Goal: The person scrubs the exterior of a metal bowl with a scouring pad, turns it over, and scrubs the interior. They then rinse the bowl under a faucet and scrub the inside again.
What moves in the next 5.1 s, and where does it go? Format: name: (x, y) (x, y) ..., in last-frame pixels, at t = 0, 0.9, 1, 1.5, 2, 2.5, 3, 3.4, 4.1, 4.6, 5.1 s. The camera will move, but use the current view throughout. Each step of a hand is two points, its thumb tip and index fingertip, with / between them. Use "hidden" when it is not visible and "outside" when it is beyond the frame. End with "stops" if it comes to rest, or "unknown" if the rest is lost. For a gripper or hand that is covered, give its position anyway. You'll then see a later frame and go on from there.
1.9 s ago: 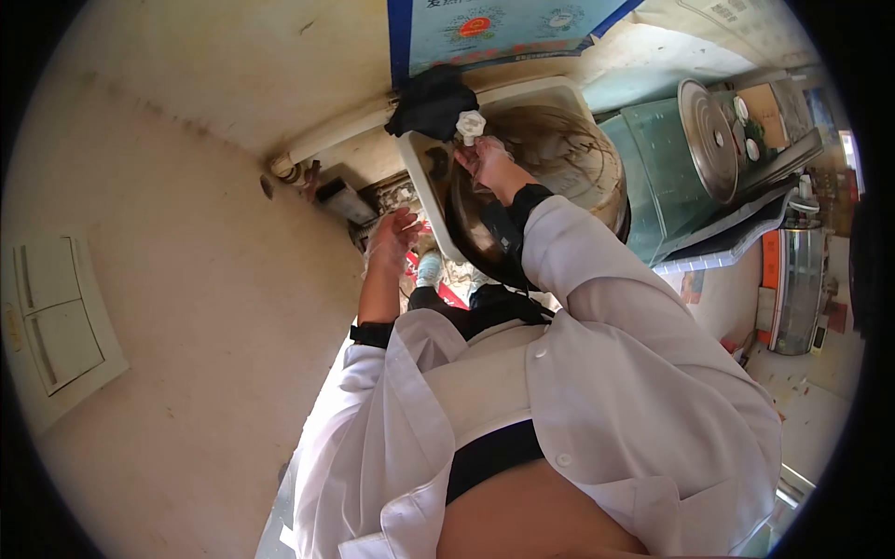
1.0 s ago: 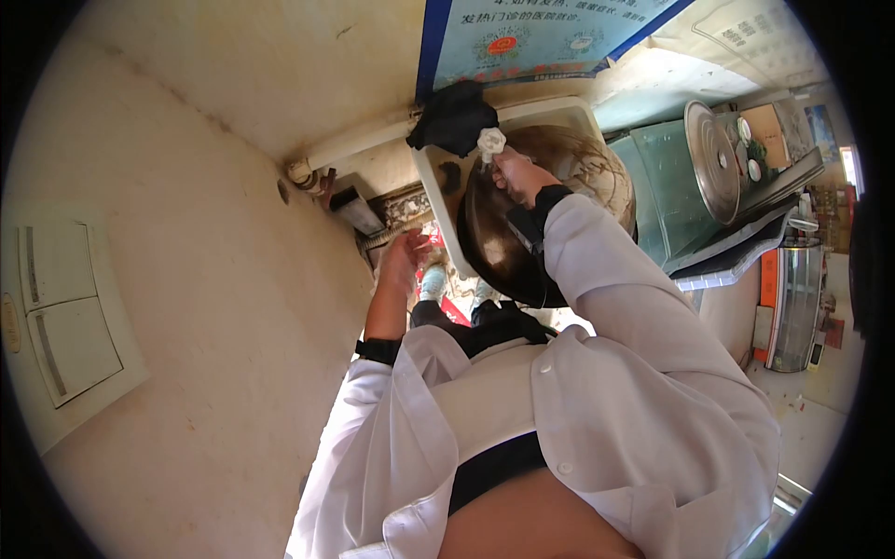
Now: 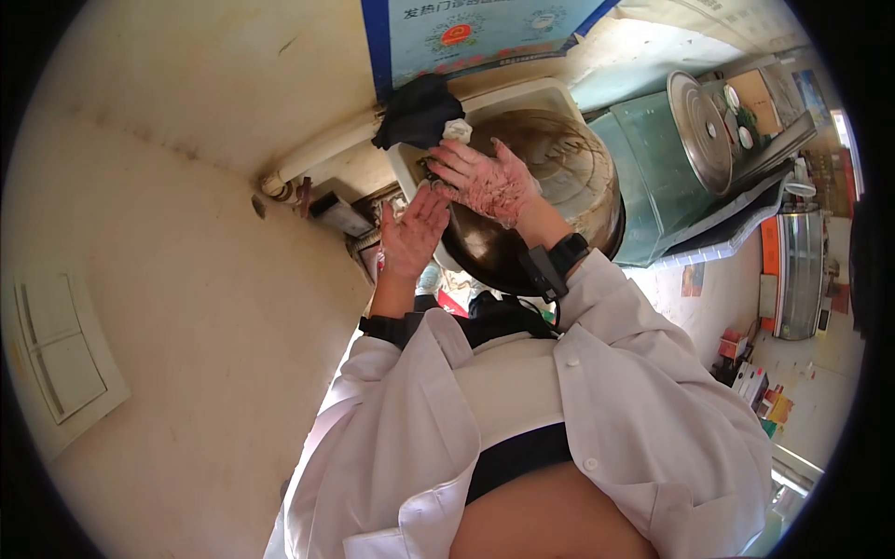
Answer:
left hand: (388, 197)/(428, 183) (398, 170)/(455, 141) (399, 171)/(449, 145) (429, 146)/(459, 133) (446, 122)/(479, 116) (463, 137)/(481, 128) (438, 162)/(442, 165) (399, 178)/(406, 196) (370, 209)/(372, 225) (380, 211)/(380, 227) (378, 211)/(381, 225)
right hand: (497, 136)/(446, 141) (610, 146)/(568, 124) (618, 151)/(580, 128) stops

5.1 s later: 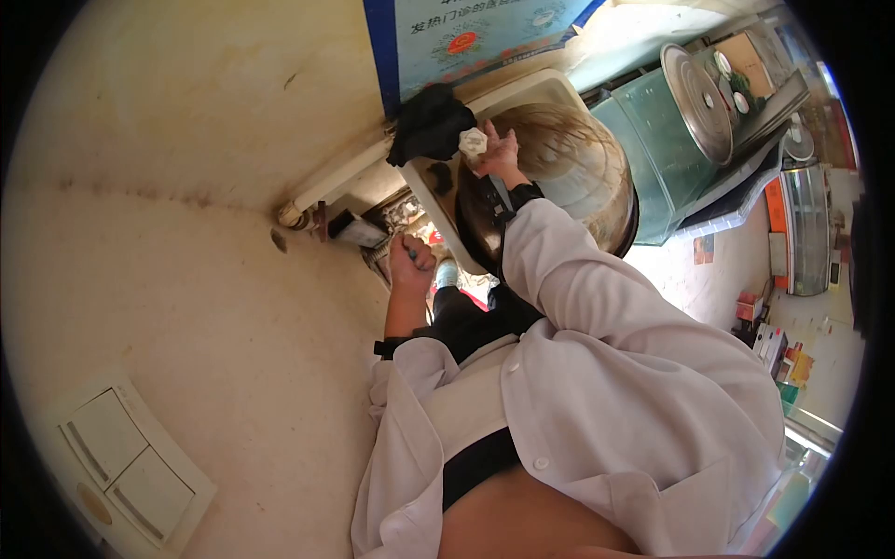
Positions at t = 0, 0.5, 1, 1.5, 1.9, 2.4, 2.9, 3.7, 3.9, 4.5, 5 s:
large metal bowl: (551, 187) (551, 187) (550, 194) (553, 201) (551, 206) (556, 206) (553, 206) (560, 208) (555, 208) stops
left hand: (401, 228)/(406, 243) (442, 244)/(448, 248) (484, 258)/(488, 265) (517, 277)/(522, 283) (507, 274)/(518, 274) (481, 251)/(491, 258) (521, 282)/(529, 288) (506, 267)/(516, 271) (529, 287)/(541, 301) (500, 266)/(508, 273) (478, 250)/(492, 246)
right hand: (513, 122)/(484, 115) (505, 148)/(502, 148) (591, 192)/(588, 173) (608, 169)/(601, 162) (606, 167)/(599, 153) (597, 185)/(593, 182) (596, 165)/(592, 146) (597, 191)/(597, 182) (608, 169)/(604, 164) (612, 175)/(604, 171) (573, 202)/(570, 171)

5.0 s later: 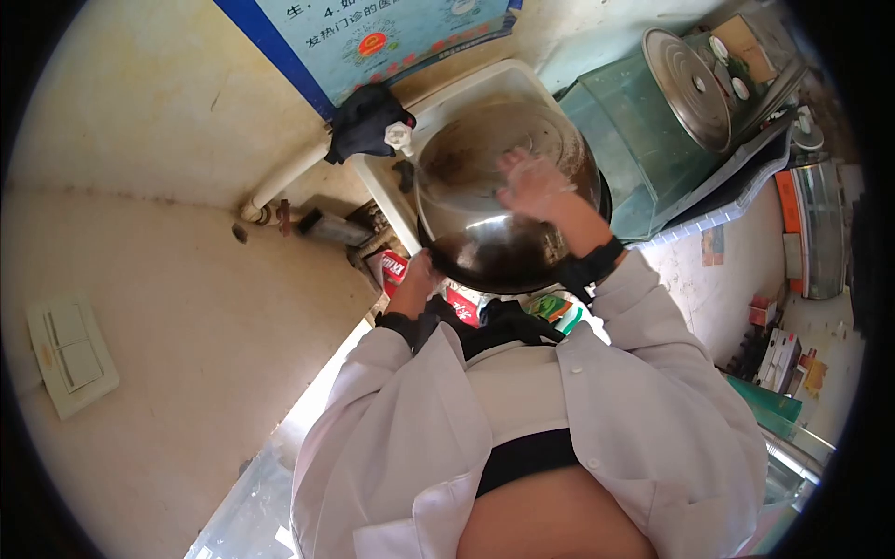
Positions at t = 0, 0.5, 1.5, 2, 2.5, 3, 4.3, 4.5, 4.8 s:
large metal bowl: (509, 196) (506, 196) (506, 194) (511, 189) (507, 185) (506, 185) (523, 183) (519, 187) (518, 191)
left hand: (432, 244)/(447, 240) (436, 245)/(446, 236) (455, 263)/(458, 271) (449, 224)/(442, 213) (456, 160)/(456, 136) (434, 180)/(427, 160) (532, 145)/(532, 122) (480, 139)/(471, 122) (482, 161)/(471, 144)
right hand: (505, 186)/(505, 156) (459, 163)/(458, 141) (536, 163)/(531, 156) (539, 176)/(535, 158) (523, 186)/(518, 171) (524, 186)/(518, 171) (544, 182)/(562, 149) (586, 185)/(602, 156) (593, 209)/(608, 191)

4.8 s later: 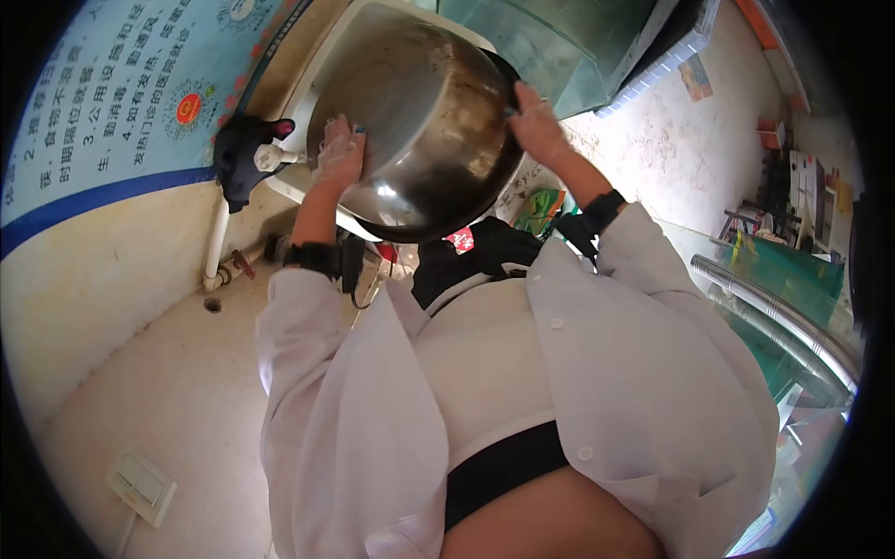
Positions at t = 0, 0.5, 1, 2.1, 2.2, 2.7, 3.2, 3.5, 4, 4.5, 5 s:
large metal bowl: (414, 133) (431, 126) (438, 126) (412, 129) (412, 130) (409, 130) (408, 133) (410, 131) (397, 108) (401, 68) (396, 47)
left hand: (359, 126)/(346, 112) (437, 117)/(422, 90) (427, 116)/(414, 88) (384, 235)/(366, 221) (386, 238)/(372, 225) (385, 240)/(378, 228) (388, 237)/(382, 229) (419, 240)/(413, 236) (374, 152)/(361, 160) (327, 99)/(302, 97) (306, 78)/(281, 70)
right hand: (510, 108)/(519, 80) (478, 78)/(489, 54) (480, 87)/(485, 60) (532, 72)/(543, 90) (532, 69)/(550, 96) (520, 58)/(529, 77) (499, 50)/(515, 76) (541, 63)/(535, 73) (551, 103)/(543, 96) (537, 113)/(532, 109) (491, 115)/(467, 132)

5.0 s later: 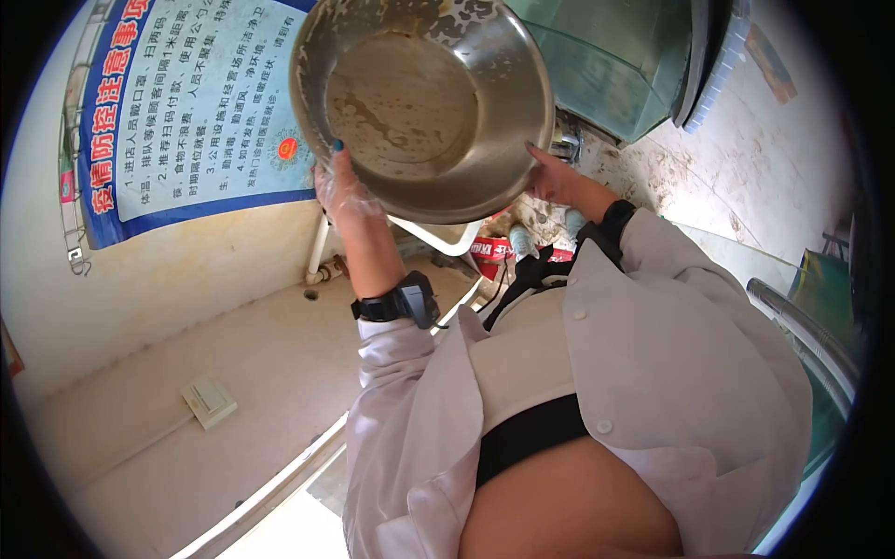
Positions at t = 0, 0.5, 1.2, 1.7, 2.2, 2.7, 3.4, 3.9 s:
large metal bowl: (420, 101) (460, 110) (495, 122) (499, 121) (495, 121) (482, 119) (481, 118) (496, 64)
left hand: (341, 142)/(331, 134) (371, 174)/(381, 163) (361, 175)/(345, 181) (357, 185)/(355, 179) (361, 178)/(362, 172) (351, 180)/(349, 177) (393, 192)/(375, 186) (422, 151)/(398, 141)
right hand: (526, 143)/(512, 160) (573, 153)/(573, 152) (591, 146)/(595, 150) (596, 143)/(596, 143) (595, 128)/(600, 122) (571, 91)/(577, 86) (579, 106)/(579, 111) (615, 72)/(613, 77)

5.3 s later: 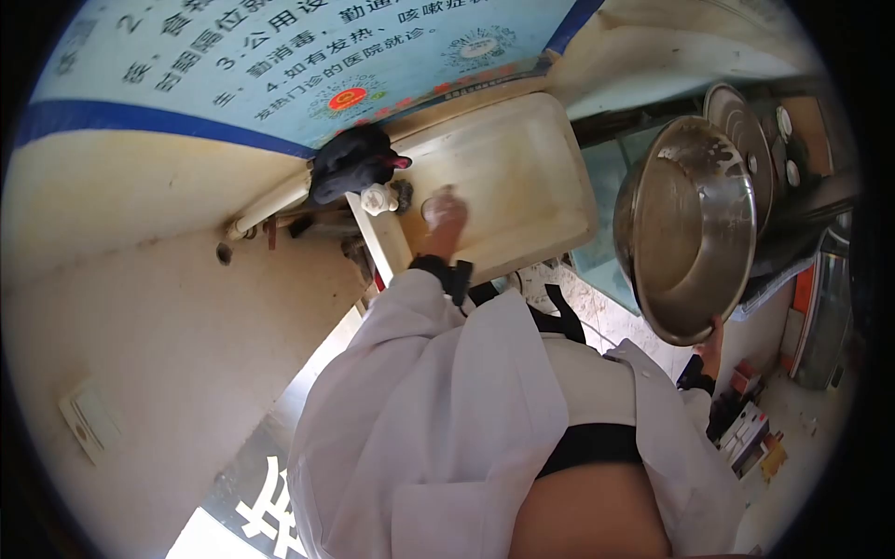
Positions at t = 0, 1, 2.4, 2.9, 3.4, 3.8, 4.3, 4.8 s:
dark steel wool scouring pad: (401, 194) (582, 180) (695, 264) (695, 264) (695, 264) (693, 266) (693, 221) (657, 248)
left hand: (466, 194)/(461, 185) (601, 208)/(609, 190) (633, 199)/(618, 166) unknown
right hand: (712, 311)/(703, 306) (723, 295)/(718, 293) (778, 258)/(772, 232) unknown

